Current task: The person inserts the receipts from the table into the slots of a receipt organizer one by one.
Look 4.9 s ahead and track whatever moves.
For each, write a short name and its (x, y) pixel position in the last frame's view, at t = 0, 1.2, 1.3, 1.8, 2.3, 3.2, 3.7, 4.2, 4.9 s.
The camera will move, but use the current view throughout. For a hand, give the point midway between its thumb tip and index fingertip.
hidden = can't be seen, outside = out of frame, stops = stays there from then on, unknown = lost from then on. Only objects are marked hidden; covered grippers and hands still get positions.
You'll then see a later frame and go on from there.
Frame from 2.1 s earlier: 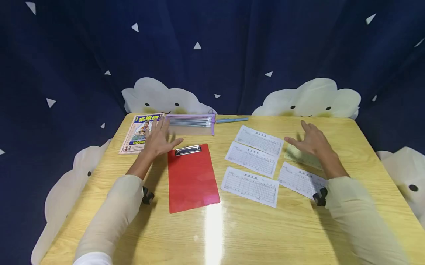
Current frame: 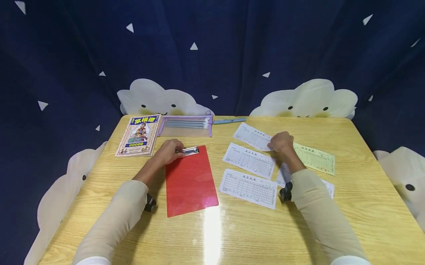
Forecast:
white paper receipt: (255, 138) (220, 152) (215, 158) (194, 170) (189, 167) (189, 162) stops
right hand: (271, 143) (235, 144) (230, 150) (209, 163) (205, 160) (204, 156) (203, 154) (204, 154) (225, 153)

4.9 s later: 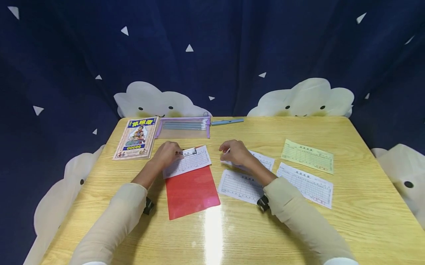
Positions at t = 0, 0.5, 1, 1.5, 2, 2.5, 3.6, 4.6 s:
white paper receipt: (254, 160) (254, 160) (247, 161) (249, 158) (249, 152) (252, 146) (209, 154) (187, 167)
right hand: (222, 154) (250, 155) (264, 166) (266, 164) (267, 154) (267, 143) (226, 147) (203, 157)

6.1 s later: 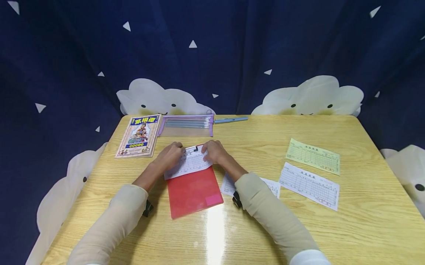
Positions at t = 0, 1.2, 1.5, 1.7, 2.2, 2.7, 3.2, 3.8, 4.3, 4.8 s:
white paper receipt: (251, 188) (251, 188) (251, 188) (251, 188) (251, 188) (251, 188) (250, 188) (254, 180) (245, 159) (216, 162)
right hand: (205, 156) (212, 149) (226, 152) (236, 160) (266, 188) (270, 194) (270, 193) (272, 179) (265, 158) (234, 156)

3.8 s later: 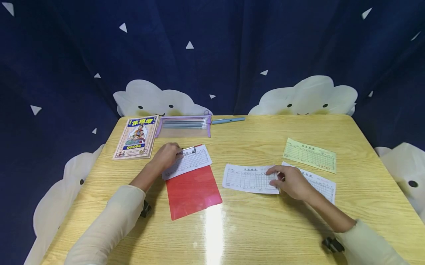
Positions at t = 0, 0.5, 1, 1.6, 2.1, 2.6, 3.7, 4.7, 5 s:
white paper receipt: (252, 180) (243, 159) (214, 162) (191, 168) (189, 167) (188, 166) (188, 163) stops
right hand: (270, 178) (262, 157) (232, 156) (211, 161) (206, 159) (205, 158) (205, 157) (207, 152) (227, 151)

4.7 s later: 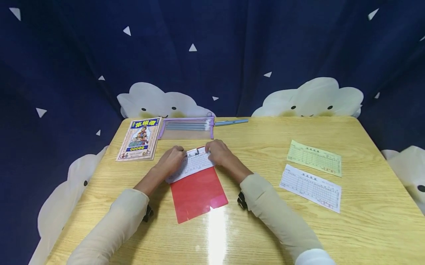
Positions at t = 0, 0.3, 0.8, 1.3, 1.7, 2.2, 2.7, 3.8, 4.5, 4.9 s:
pale yellow-green receipt: (315, 158) (315, 158) (315, 158) (315, 158) (317, 158) (317, 158) (310, 153) (234, 153) (195, 174) (191, 173)
right hand: (210, 154) (230, 153) (286, 148) (327, 159) (330, 161) (332, 162) (330, 153) (250, 146) (211, 164) (207, 162)

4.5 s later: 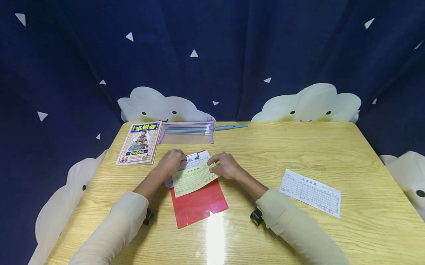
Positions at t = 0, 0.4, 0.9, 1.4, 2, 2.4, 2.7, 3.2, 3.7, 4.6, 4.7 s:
pale yellow-green receipt: (196, 177) (192, 177) (192, 175) (192, 173) (191, 172) (191, 172) (190, 169) stops
right hand: (211, 168) (207, 166) (207, 165) (207, 165) (207, 162) (207, 161) (207, 160) (205, 159) (214, 156) (312, 183) (319, 187)

